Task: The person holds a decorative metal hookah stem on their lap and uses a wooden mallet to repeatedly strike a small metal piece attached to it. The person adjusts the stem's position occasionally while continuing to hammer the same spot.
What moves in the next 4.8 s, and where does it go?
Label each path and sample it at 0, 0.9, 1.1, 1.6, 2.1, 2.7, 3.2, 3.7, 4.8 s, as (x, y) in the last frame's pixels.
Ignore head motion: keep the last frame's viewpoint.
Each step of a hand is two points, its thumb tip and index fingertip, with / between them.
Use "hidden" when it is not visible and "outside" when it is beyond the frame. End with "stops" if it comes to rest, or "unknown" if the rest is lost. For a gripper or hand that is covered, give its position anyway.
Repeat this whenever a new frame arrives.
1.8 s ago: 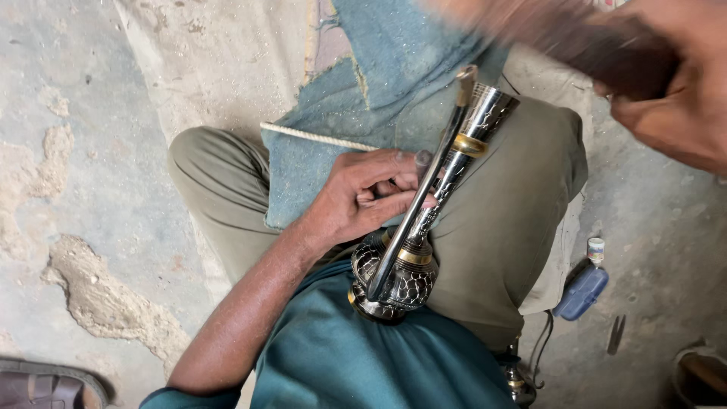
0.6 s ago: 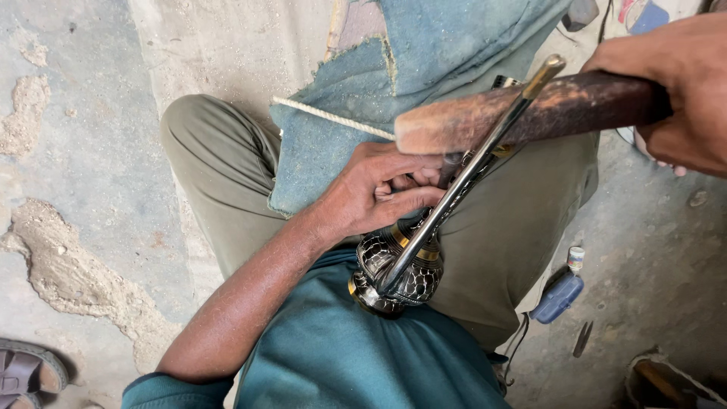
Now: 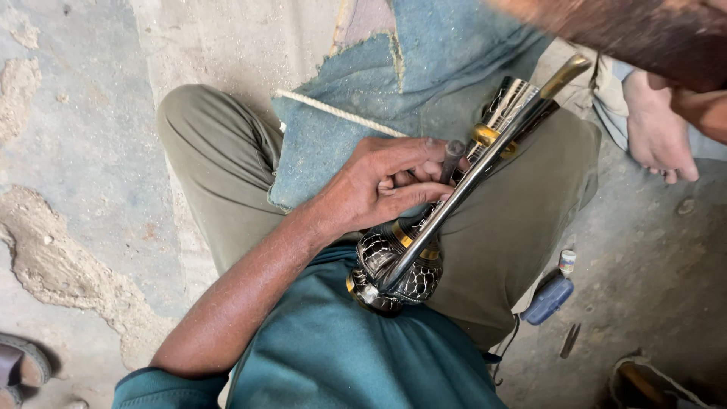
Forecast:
flat wooden mallet stick: (625, 28) (682, 5) outside (720, 57) outside outside outside outside outside
small metal chisel: (451, 160) (449, 146) (449, 145) (389, 110) outside (718, 181) (715, 182) outside outside
left hand: (445, 195)/(453, 153) (452, 184)/(443, 162) (452, 180)/(446, 157) (417, 133)/(411, 100) (688, 229)/outside (653, 209)/(717, 166) (650, 212)/(711, 171) (660, 213)/outside (687, 214)/outside
right hand: (647, 105)/(605, 86) (663, 93)/(634, 69) (672, 90)/(648, 65) (654, 159)/(673, 122) (687, 339)/outside (701, 285)/outside outside (726, 284)/outside (704, 252)/outside

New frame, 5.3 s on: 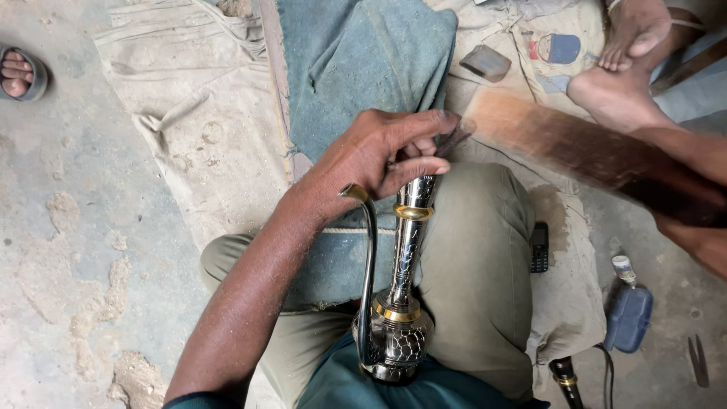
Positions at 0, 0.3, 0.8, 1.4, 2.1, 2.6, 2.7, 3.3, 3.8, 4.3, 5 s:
engraved metal ewer with curved spout (hookah stem): (401, 284) (401, 284) (401, 284) (401, 284) (401, 284) (401, 284) (401, 284) (401, 284) (401, 284) (425, 233) (415, 271)
flat wooden mallet stick: (591, 157) (619, 121) (614, 121) (640, 92) (602, 134) (667, 66) (608, 134) (614, 99) (569, 109) (539, 170) outside
small metal chisel: (453, 139) (450, 137) (449, 133) (446, 136) (448, 140) (447, 138) (447, 140) (448, 130) (349, 139) (383, 286) (366, 327)
left hand: (446, 172)/(455, 125) (445, 171)/(454, 123) (442, 168)/(452, 120) (442, 172)/(452, 124) (447, 171)/(451, 130) (447, 172)/(452, 122) (447, 171)/(451, 120) (446, 167)/(449, 117) (374, 170)/(366, 149) (415, 272)/(411, 262) (408, 306)/(410, 307)
right hand: (631, 202)/(637, 148) (626, 192)/(630, 163) (637, 187)/(647, 191) (649, 182)/(656, 174) (651, 185)/(660, 159) (663, 172)/(670, 118) (673, 169)/(666, 121) (658, 174)/(651, 121) (590, 194)/(599, 127) (522, 229)/(519, 183) outside/(710, 377)

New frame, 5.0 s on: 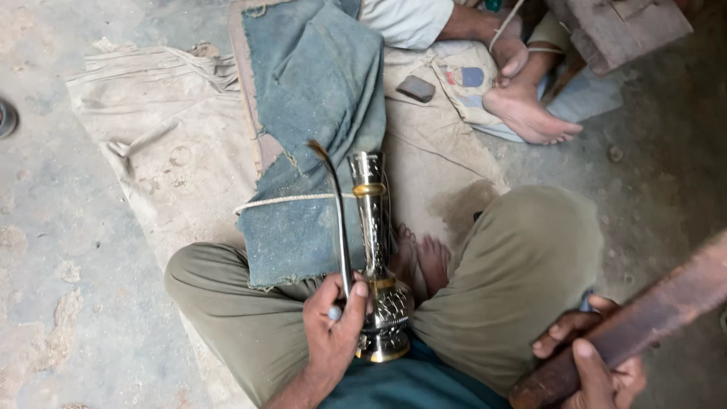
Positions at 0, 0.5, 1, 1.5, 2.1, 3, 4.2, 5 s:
engraved metal ewer with curved spout (hookah stem): (376, 261) (383, 259) (404, 266) (472, 264) (535, 217) (415, 278) (358, 256) (371, 243)
flat wooden mallet stick: (636, 327) (643, 339) (584, 268) (630, 265) (615, 187) (599, 192) (450, 179) (477, 185)
small metal chisel: (336, 309) (351, 293) (393, 312) (465, 369) (575, 321) (412, 347) (375, 287) (389, 276)
left hand: (371, 287)/(372, 288) (376, 269)/(379, 271) (420, 287)/(407, 310) (506, 346)/(481, 343) (595, 308)/(570, 304) (425, 308)/(429, 345) (379, 253)/(376, 289) (371, 245)/(370, 248)
right hand: (583, 343)/(594, 314) (586, 355)/(602, 331) (542, 299)/(548, 263) (585, 288)/(589, 265) (582, 254)/(578, 230) (601, 211)/(584, 202) (450, 231)/(446, 211) (465, 217)/(467, 201)

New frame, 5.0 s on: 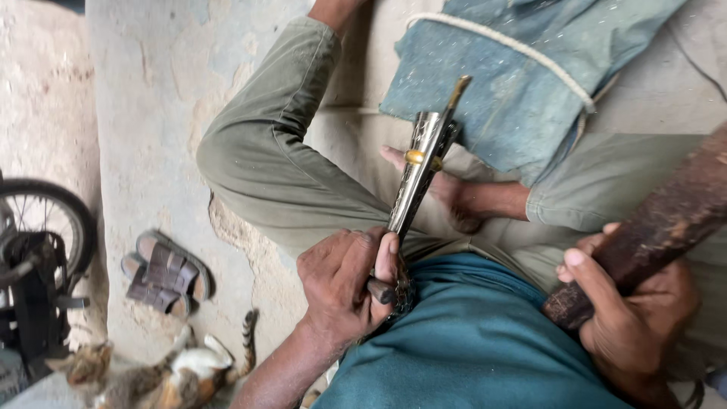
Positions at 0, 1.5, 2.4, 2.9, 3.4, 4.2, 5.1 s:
engraved metal ewer with curved spout (hookah stem): (398, 227) (395, 235) (362, 255) stops
flat wooden mallet stick: (647, 227) (573, 160) (620, 127) (630, 102) (703, 118) (605, 62) (576, 94)
small metal chisel: (381, 291) (371, 241) (370, 119) (417, 105) (438, 108) (441, 115) (436, 111)
left hand: (388, 238)/(388, 236) (407, 215)/(381, 251) (364, 145)/(370, 142) (417, 144)/(410, 133) (430, 147)/(430, 120) (431, 152)/(437, 114) (427, 151)/(437, 105)
right hand: (578, 253)/(606, 237) (515, 208)/(536, 186) (551, 206)/(578, 160) (555, 210)/(577, 162) (611, 165)/(636, 124) (644, 155)/(631, 122) (643, 141)/(623, 106)

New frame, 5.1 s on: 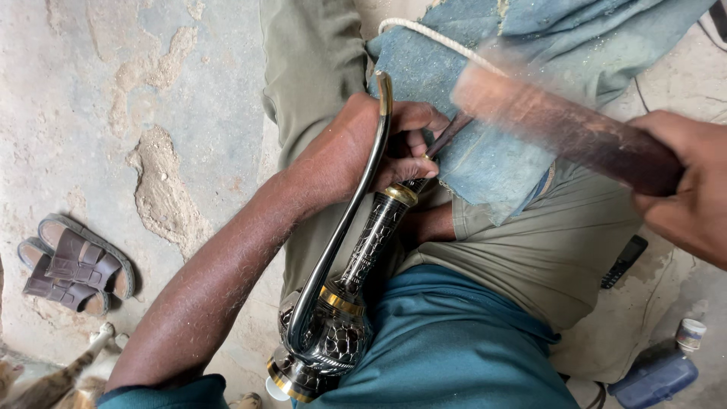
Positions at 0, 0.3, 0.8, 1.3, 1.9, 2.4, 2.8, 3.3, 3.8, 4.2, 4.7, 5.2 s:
flat wooden mallet stick: (570, 131) (618, 89) (564, 129) (582, 86) (685, 130) (675, 230) (644, 200) (564, 174) (588, 126) (554, 157) (571, 131) (602, 115)
small metal chisel: (446, 136) (445, 135) (444, 135) (438, 127) (437, 129) (421, 132) (424, 166) (429, 169) (424, 167) stops
left hand: (433, 176)/(448, 129) (431, 173)/(446, 128) (432, 170)/(444, 126) (424, 168)/(429, 131) (423, 166)/(432, 121) (415, 176)/(409, 155) (414, 210)/(402, 191) (415, 209)/(422, 182) (411, 207)/(416, 181) stops
right hand: (623, 186)/(612, 151) (618, 188)/(607, 143) (617, 184)/(601, 138) (623, 181)/(610, 150) (624, 168)/(638, 116) (651, 190)/(667, 173) (580, 224)/(609, 172) (578, 226)/(576, 167) (581, 221)/(589, 174) (585, 215)/(585, 171) (577, 210)/(589, 179) (576, 200)/(578, 170)

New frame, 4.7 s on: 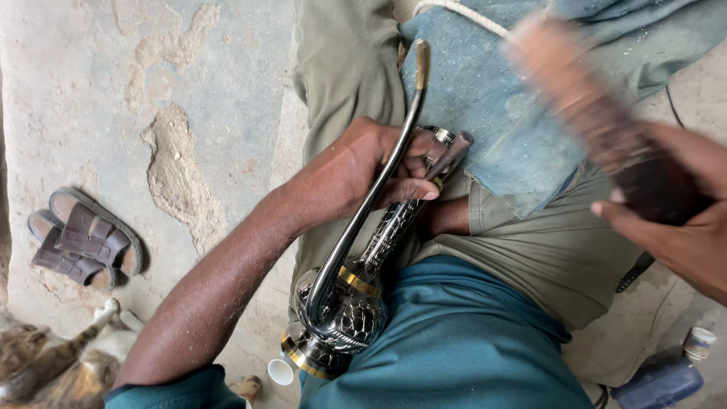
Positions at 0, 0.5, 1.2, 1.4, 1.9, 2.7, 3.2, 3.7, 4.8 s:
engraved metal ewer with curved spout (hookah stem): (367, 265) (367, 265) (367, 265) (367, 265) (388, 283) (337, 212) (381, 265) (384, 272) (384, 272)
flat wooden mallet stick: (608, 131) (644, 115) (665, 202) (622, 128) (563, 263) (553, 254) (553, 254) (522, 217) (664, 147)
small metal chisel: (450, 157) (449, 158) (442, 157) (430, 157) (327, 223) (312, 249) (479, 330) (445, 104) (563, 113)
left hand: (435, 198)/(436, 170) (436, 197)/(436, 171) (429, 198)/(425, 172) (430, 200)/(424, 170) (328, 238)/(348, 247) (319, 272)/(319, 246) (460, 351)/(463, 329) (452, 154)/(457, 114) (525, 129)/(590, 88)
right hand: (602, 214)/(618, 183) (602, 204)/(607, 173) (623, 168)/(642, 168) (605, 200)/(626, 177) (546, 255)/(595, 216) outside outside (516, 266)/(520, 238) (663, 211)/(685, 184)

